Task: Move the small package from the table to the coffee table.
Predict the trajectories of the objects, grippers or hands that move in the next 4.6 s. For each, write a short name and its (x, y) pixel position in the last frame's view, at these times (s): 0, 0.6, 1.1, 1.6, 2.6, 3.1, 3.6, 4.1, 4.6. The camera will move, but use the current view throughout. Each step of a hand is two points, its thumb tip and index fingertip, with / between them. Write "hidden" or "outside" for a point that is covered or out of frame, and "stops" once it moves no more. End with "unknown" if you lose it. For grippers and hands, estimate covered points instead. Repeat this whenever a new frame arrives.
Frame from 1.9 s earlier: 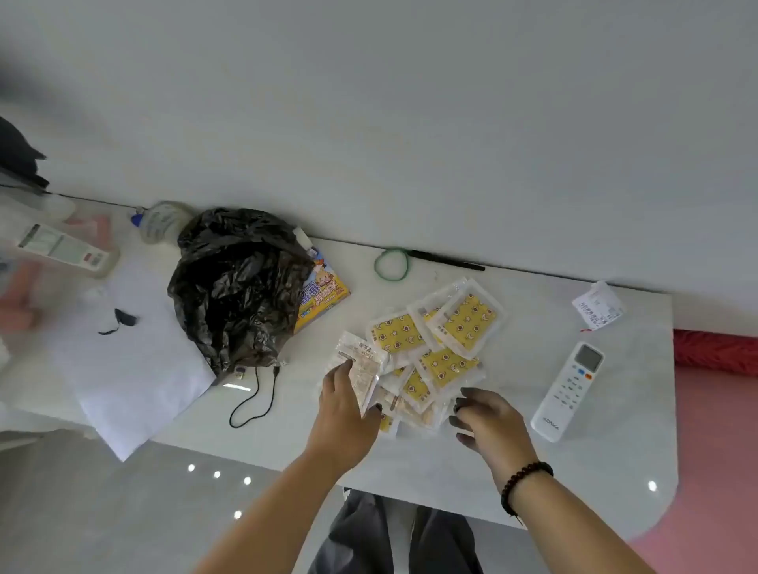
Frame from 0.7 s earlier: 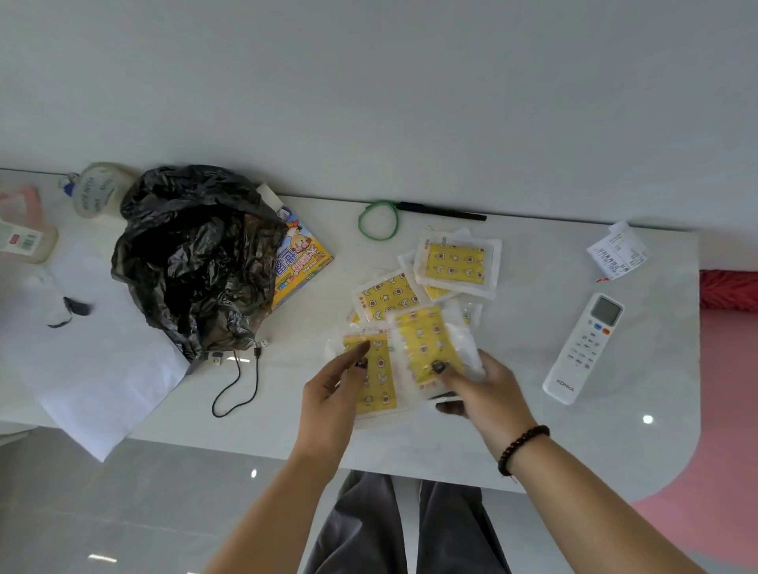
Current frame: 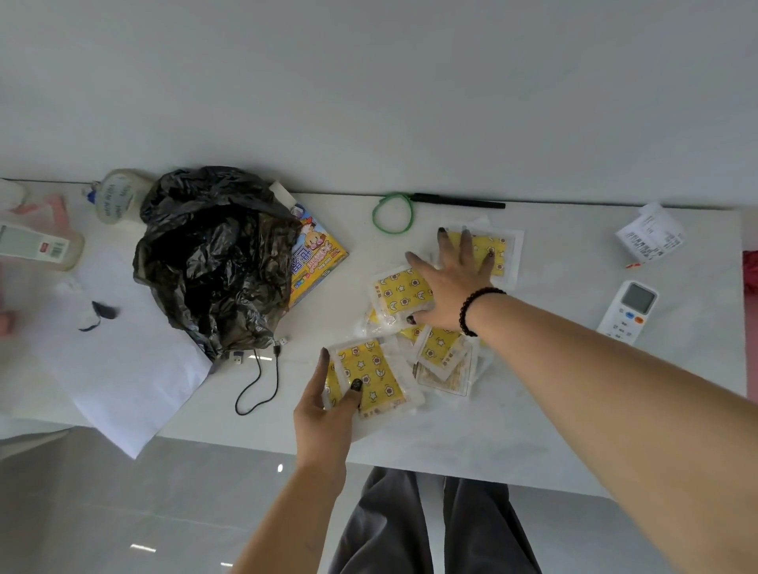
bunch of yellow patterned packets: (370, 376) (367, 360) (368, 355) (436, 383) hidden hidden hidden hidden hidden
left hand: (360, 391)/(325, 348) (357, 371)/(320, 334) (353, 377)/(314, 339) (406, 418)/(345, 315) unknown
right hand: (408, 317)/(409, 250) (462, 320)/(435, 282) (487, 308)/(472, 296) (722, 319)/outside unknown

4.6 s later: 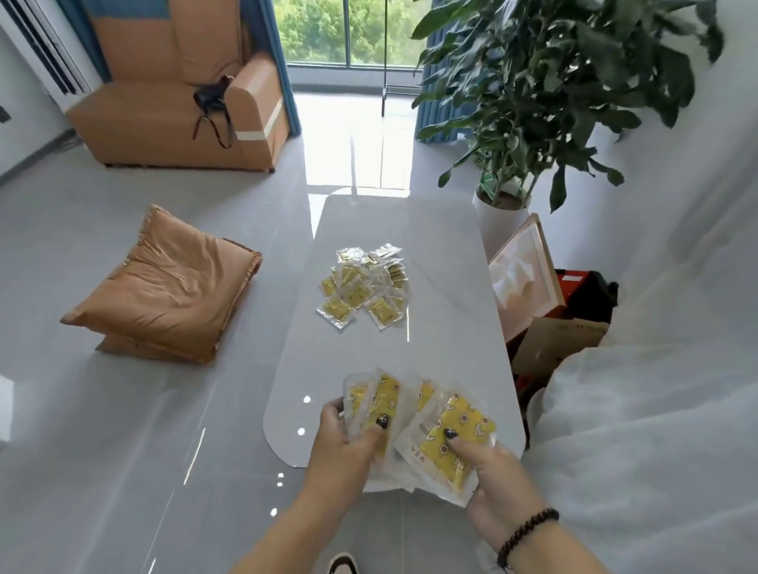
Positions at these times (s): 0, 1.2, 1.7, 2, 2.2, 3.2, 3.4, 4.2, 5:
bunch of yellow patterned packets: (417, 433) (389, 339) (390, 334) (390, 334) (390, 334) (390, 334) (390, 334) hidden hidden
left hand: (377, 426)/(366, 400) (362, 335)/(353, 330) (365, 324)/(362, 318) (364, 301)/(369, 290) (362, 291)/(371, 280) outside outside unknown
right hand: (444, 442)/(441, 423) (409, 346)/(410, 341) (408, 339)/(410, 336) (406, 308)/(405, 303) (411, 294)/(410, 287) outside unknown

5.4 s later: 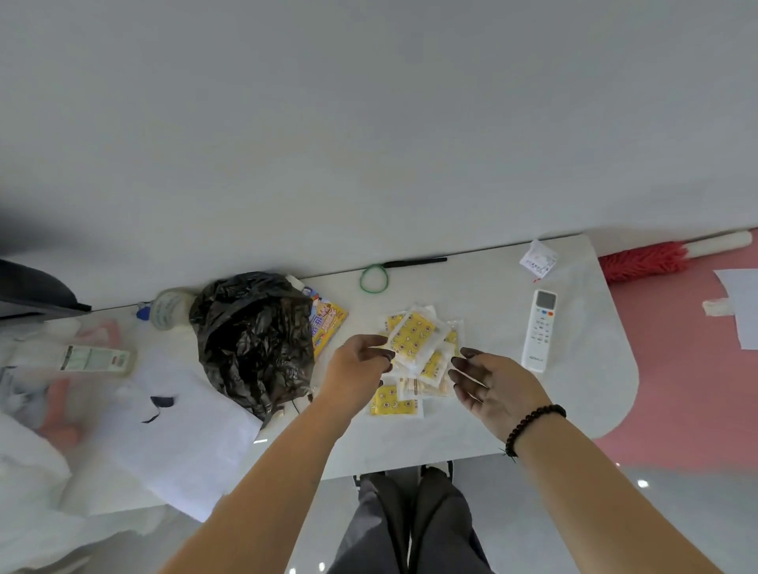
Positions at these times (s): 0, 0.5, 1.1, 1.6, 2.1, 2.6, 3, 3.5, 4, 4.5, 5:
bunch of yellow patterned packets: (418, 340) (423, 341) (389, 345) (374, 359) (397, 349) (400, 361) (377, 373) (375, 384) (376, 371) (241, 509) hidden
left hand: (381, 361)/(387, 342) (421, 342)/(400, 318) (370, 354)/(372, 352) (351, 376)/(338, 363) (354, 380)/(362, 361) (381, 370)/(380, 369) (356, 374)/(360, 362) (365, 382)/(361, 380) (348, 361)/(352, 360) (152, 565)/(186, 540) unknown
right hand: (465, 363)/(457, 357) (453, 371)/(448, 366) (420, 348)/(427, 325) (420, 392)/(409, 354) (423, 327)/(417, 324) (415, 350)/(415, 367) (408, 398)/(395, 368) (399, 410)/(384, 386) (389, 379)/(396, 356) (336, 448)/(328, 404) unknown

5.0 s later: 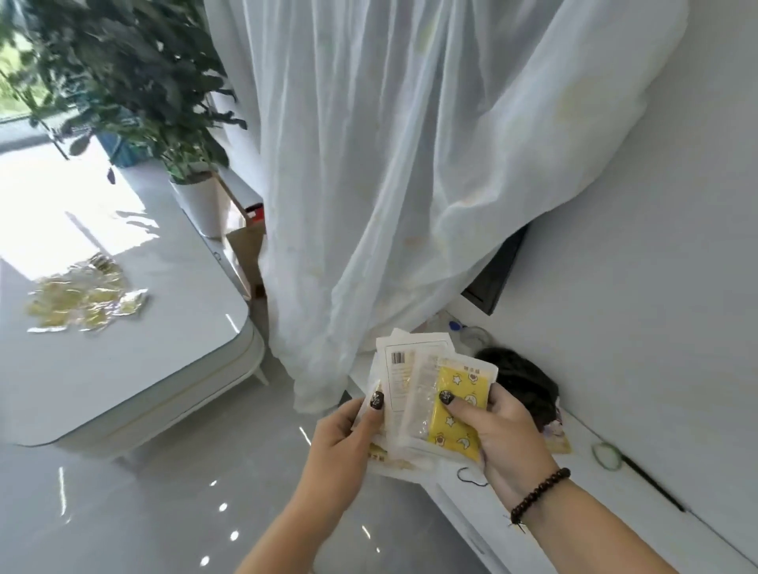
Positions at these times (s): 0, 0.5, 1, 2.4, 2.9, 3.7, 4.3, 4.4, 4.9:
bunch of yellow patterned packets: (426, 405) (162, 363) (59, 303) (77, 298) (102, 309) (106, 305) (106, 305) (106, 305) hidden
left hand: (378, 396)/(405, 404) (99, 373)/(117, 376) (27, 291)/(64, 297) (39, 292)/(44, 288) (62, 308)/(65, 311) (64, 252)/(73, 250) (145, 237)/(157, 235) (169, 247)/(181, 245) (276, 327)/(289, 331)
right hand: (442, 400)/(446, 382) (162, 347)/(167, 327) (32, 273)/(13, 262) (83, 289)/(92, 287) (115, 293)/(127, 294) (109, 252)/(109, 250) (182, 254)/(180, 246) (202, 275)/(202, 266) (310, 409)/(314, 392)

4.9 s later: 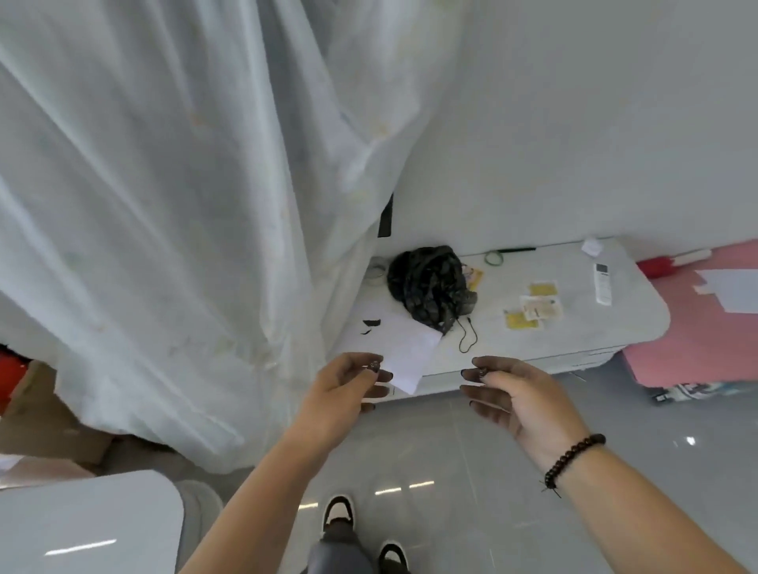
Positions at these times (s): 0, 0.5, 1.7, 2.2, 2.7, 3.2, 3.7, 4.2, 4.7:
bunch of yellow patterned packets: (534, 308) (534, 308) (534, 308) (531, 315) (527, 325) (543, 311) (579, 240) (615, 198) (654, 214)
left hand: (369, 371)/(384, 361) (484, 270)/(494, 268) (551, 265)/(526, 258) (538, 321)/(513, 295) (531, 324)/(515, 302) (529, 306)/(520, 307) (554, 233)/(530, 214) (628, 183)/(586, 163) (667, 223)/(687, 204)
right hand: (481, 377)/(469, 365) (562, 303)/(555, 292) (596, 259)/(597, 254) (543, 306)/(541, 277) (540, 315)/(540, 297) (555, 294)/(555, 290) (603, 217)/(600, 210) (645, 175)/(632, 174) (712, 178)/(722, 159)

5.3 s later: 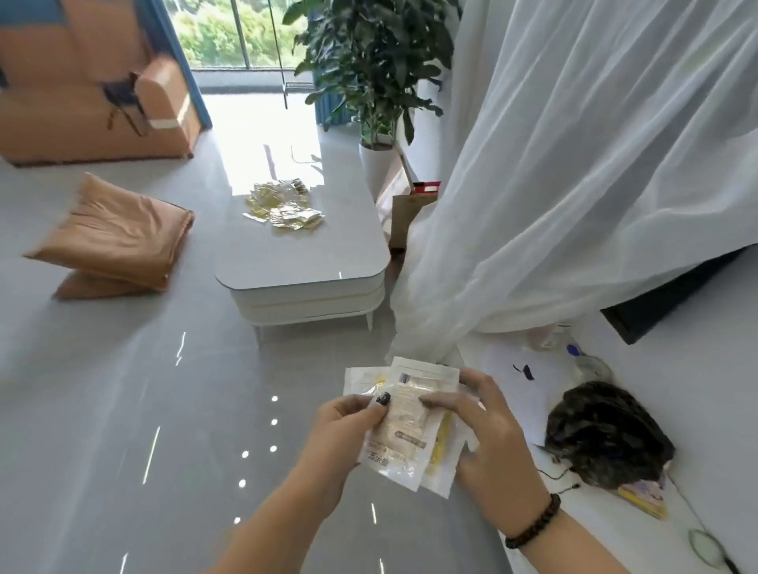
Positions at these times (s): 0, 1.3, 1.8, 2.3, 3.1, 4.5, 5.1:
bunch of yellow patterned packets: (409, 424) (181, 198) (140, 143) (168, 118) (215, 127) (274, 188) (274, 188)
left hand: (387, 410)/(391, 412) (163, 199)/(173, 201) (132, 139)/(135, 134) (158, 115)/(161, 112) (207, 110)/(208, 110) (246, 180)/(249, 182) (248, 191)/(250, 191)
right hand: (424, 429)/(420, 391) (203, 177)/(191, 174) (158, 135)/(142, 131) (167, 99)/(186, 108) (214, 122)/(221, 128) (249, 188)/(255, 188) (250, 198)/(251, 198)

